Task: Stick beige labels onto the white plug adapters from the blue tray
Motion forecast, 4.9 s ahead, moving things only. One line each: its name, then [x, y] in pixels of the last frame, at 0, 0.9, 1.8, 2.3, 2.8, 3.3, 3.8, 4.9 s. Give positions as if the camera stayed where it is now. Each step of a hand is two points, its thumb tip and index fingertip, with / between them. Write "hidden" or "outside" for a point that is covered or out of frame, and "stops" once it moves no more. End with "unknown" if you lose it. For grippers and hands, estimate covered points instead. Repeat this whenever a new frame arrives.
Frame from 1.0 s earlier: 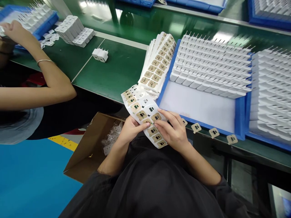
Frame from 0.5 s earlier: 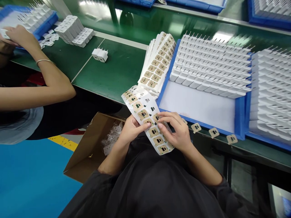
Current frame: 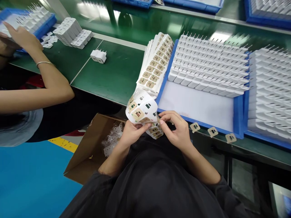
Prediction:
sheet of beige labels: [145, 113] [142, 113] [151, 74] [155, 76] [152, 73] stops
beige label: [158, 119] [170, 115] [210, 114] [212, 115] [194, 110] [206, 107] [209, 111] [203, 123]
white plug adapter: [171, 77] [171, 77] [171, 77] [171, 77] [171, 77] [171, 77] [173, 75] [186, 116]
left hand: [153, 124]/[150, 117] [149, 120]/[145, 114] [151, 64]/[144, 53] [170, 81]/[164, 72] [192, 109]/[185, 112] [188, 88]/[184, 81] [172, 79]/[175, 77] [193, 124]/[192, 110]
right hand: [162, 120]/[161, 123] [178, 117]/[177, 117] [215, 118]/[214, 114] [214, 117]/[212, 114] [200, 116]/[203, 108] [211, 110]/[212, 109] [217, 114]/[216, 113] [213, 118]/[205, 121]

